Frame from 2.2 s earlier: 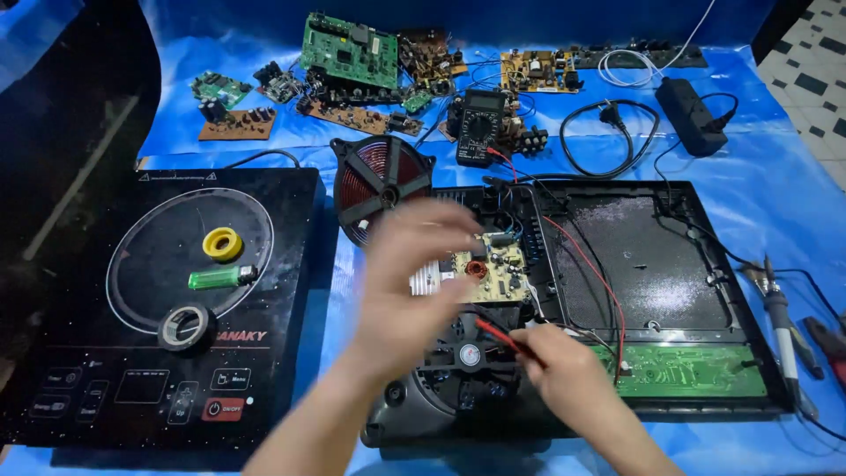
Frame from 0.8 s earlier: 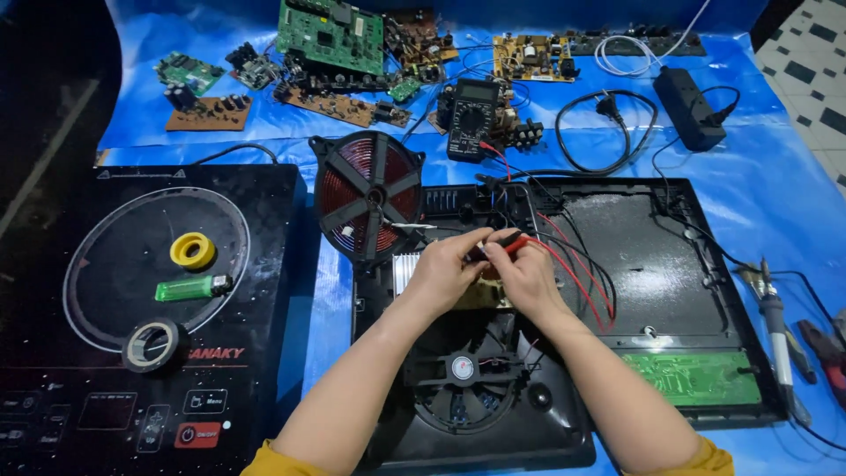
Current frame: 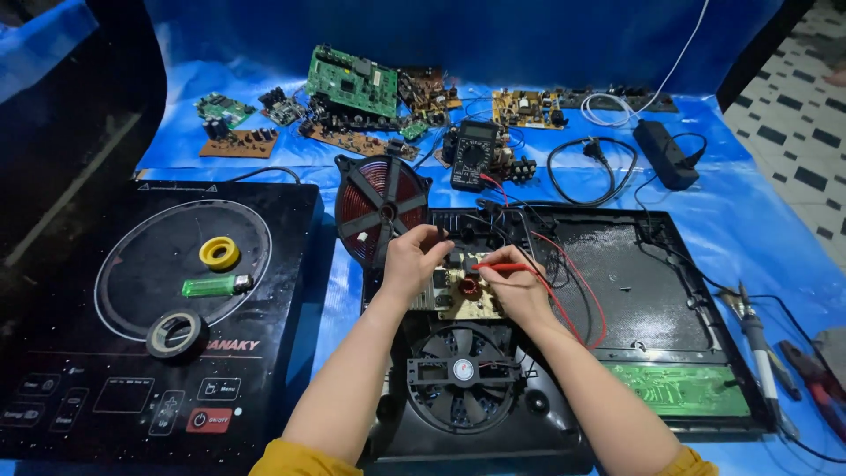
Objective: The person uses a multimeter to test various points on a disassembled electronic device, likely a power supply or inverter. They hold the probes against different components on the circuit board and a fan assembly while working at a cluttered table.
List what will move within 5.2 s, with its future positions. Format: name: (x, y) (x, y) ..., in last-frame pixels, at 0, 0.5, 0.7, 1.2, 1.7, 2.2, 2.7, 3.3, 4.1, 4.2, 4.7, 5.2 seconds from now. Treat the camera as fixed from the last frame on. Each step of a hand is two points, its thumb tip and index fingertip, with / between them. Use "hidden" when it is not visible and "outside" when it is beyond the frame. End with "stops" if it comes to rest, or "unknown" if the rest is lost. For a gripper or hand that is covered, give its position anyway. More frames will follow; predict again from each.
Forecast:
red multimeter probe: (502, 267) (494, 258) (489, 261) (487, 262) (487, 259) (491, 262) (495, 249) (491, 252) stops
right hand: (478, 268)/(483, 259) (470, 263)/(478, 259) (465, 263)/(473, 260) (461, 270)/(465, 265) (465, 268)/(467, 260) (468, 270)/(468, 261) (476, 259)/(479, 250) (475, 261)/(480, 256) (473, 254)/(475, 245) (469, 256)/(471, 250) stops

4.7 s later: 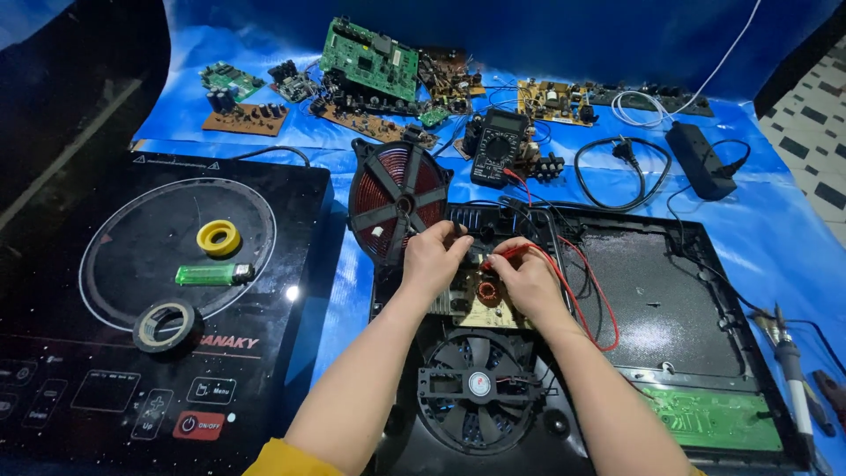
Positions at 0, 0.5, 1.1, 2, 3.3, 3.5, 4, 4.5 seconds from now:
black multimeter probe: (457, 233) (452, 230) (457, 236) (459, 239) (467, 250) (467, 248) (467, 248) (462, 243)
left hand: (465, 239)/(465, 230) (464, 236)/(465, 228) (466, 241)/(469, 232) (468, 246)/(471, 235) (477, 254)/(477, 243) (476, 255)/(476, 242) (475, 253)/(478, 241) (469, 253)/(472, 238)

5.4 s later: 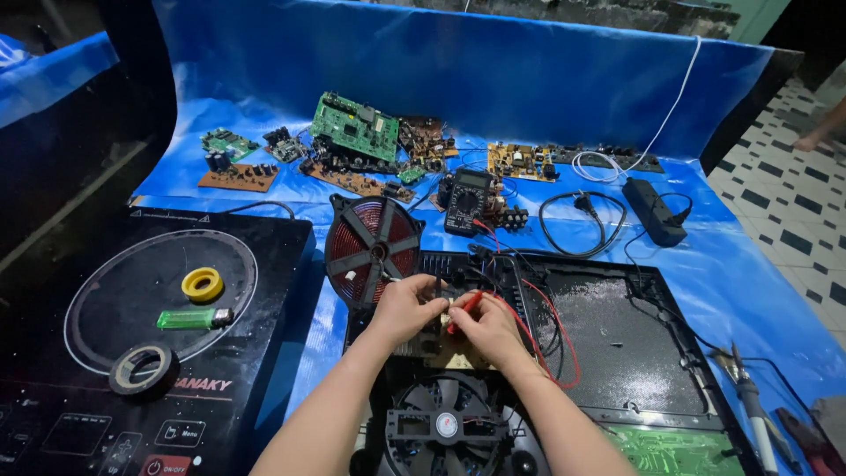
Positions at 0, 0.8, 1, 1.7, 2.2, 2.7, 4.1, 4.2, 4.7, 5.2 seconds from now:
red multimeter probe: (467, 307) (481, 298) (480, 297) (524, 299) (511, 310) (507, 312) (516, 306) (516, 306) (522, 306) (515, 309)
black multimeter probe: (436, 290) (444, 292) (446, 296) (476, 261) (465, 273) (465, 276) (474, 278) (474, 277) (475, 277) (480, 282)
left hand: (444, 302)/(444, 284) (449, 304)/(449, 289) (452, 308)/(452, 292) (482, 274)/(482, 259) (469, 281)/(471, 269) (468, 284)/(470, 273) (478, 285)/(481, 274) stops
right hand: (449, 313)/(450, 309) (465, 298)/(463, 297) (464, 298)/(462, 298) (503, 301)/(507, 293) (486, 308)/(491, 301) (484, 309)/(485, 301) (506, 301)/(505, 300) (506, 301)/(505, 300) (515, 301)/(511, 298) (503, 301)/(501, 299)

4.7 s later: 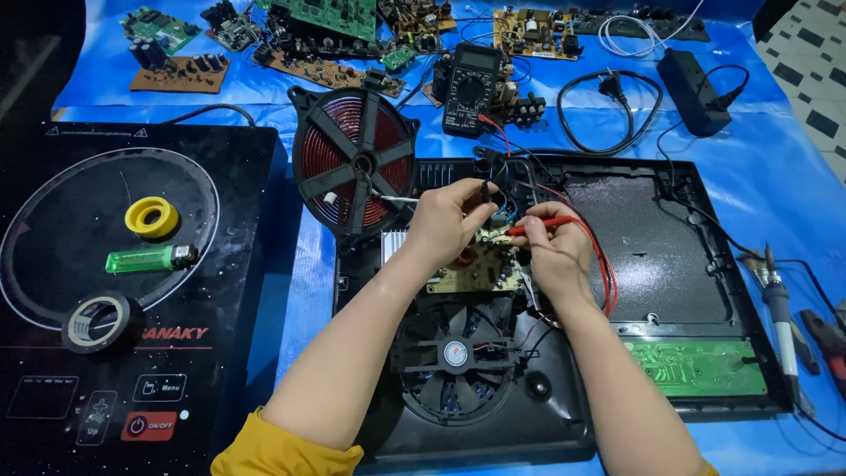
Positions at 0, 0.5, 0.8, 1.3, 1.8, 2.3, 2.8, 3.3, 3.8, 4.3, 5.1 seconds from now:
black multimeter probe: (484, 194) (490, 200) (489, 201) (490, 203) (492, 203) (495, 209) (497, 210) (495, 204) (496, 205) stops
left hand: (488, 202)/(495, 185) (487, 208)/(498, 189) (489, 205)/(496, 193) (492, 209)/(493, 197) (494, 212)/(492, 197) (498, 214)/(495, 203) (500, 214)/(499, 200) (498, 209)/(499, 195) (498, 212)/(499, 198) stops
right hand: (531, 219)/(526, 216) (516, 221)/(514, 218) (514, 220)/(509, 217) (506, 226)/(503, 220) (507, 229)/(501, 221) (518, 225)/(510, 218) (516, 226)/(509, 218) (514, 226)/(510, 217) (513, 225)/(509, 220) (520, 226)/(513, 220) (526, 222)/(519, 216)

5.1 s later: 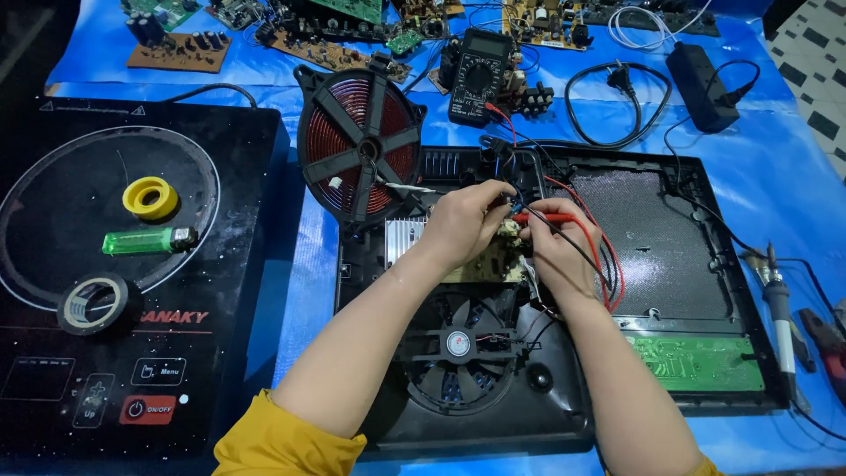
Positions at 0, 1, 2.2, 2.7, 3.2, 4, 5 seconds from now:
red multimeter probe: (547, 218) (546, 219) (549, 219) (538, 223) (545, 221) (539, 224) (530, 236)
right hand: (532, 214)/(525, 207) (534, 214)/(530, 205) (526, 218)/(525, 211) (508, 220)/(509, 212) (520, 216)/(519, 209) (517, 222)/(515, 214) (507, 226)/(503, 223)

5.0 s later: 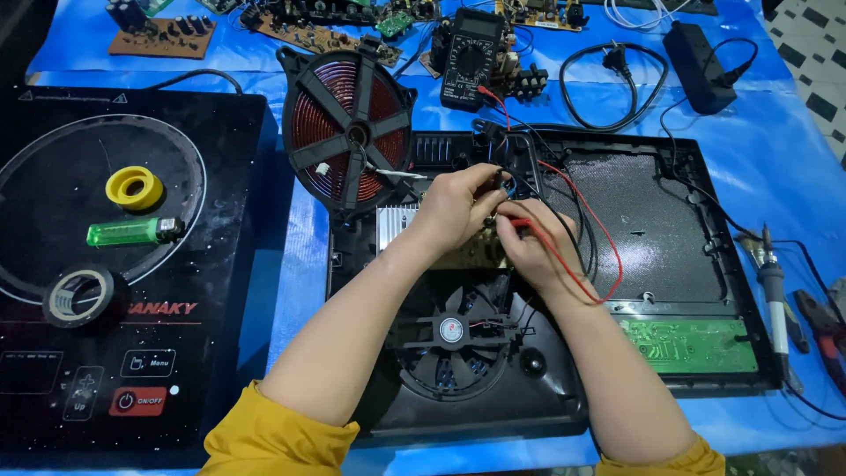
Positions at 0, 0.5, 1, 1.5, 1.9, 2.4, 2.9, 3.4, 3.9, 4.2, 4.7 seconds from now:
red multimeter probe: (524, 222) (522, 223) (541, 211) (539, 211) (553, 210) (541, 212) (541, 213) (549, 210) stops
black multimeter probe: (500, 180) (498, 181) (500, 177) (502, 178) (503, 184) (509, 193) (510, 193) (516, 187) (518, 203) (518, 203) (514, 188)
left hand: (499, 189)/(505, 172) (497, 187)/(503, 171) (500, 185)/(507, 169) (500, 186)/(507, 173) (505, 190)/(511, 175) (512, 201)/(514, 188) (512, 203)/(514, 189) (515, 196)/(520, 182) (520, 210)/(526, 195) (521, 210)/(526, 195) (511, 194)/(516, 180)
right hand: (501, 212)/(496, 209) (497, 214)/(494, 209) (518, 202)/(514, 194) (517, 204)/(514, 197) (544, 200)/(537, 191) (520, 204)/(515, 197) (523, 204)/(516, 197) (541, 199)/(532, 192) (536, 202)/(529, 194) (533, 201)/(524, 195) (539, 198)/(533, 190)

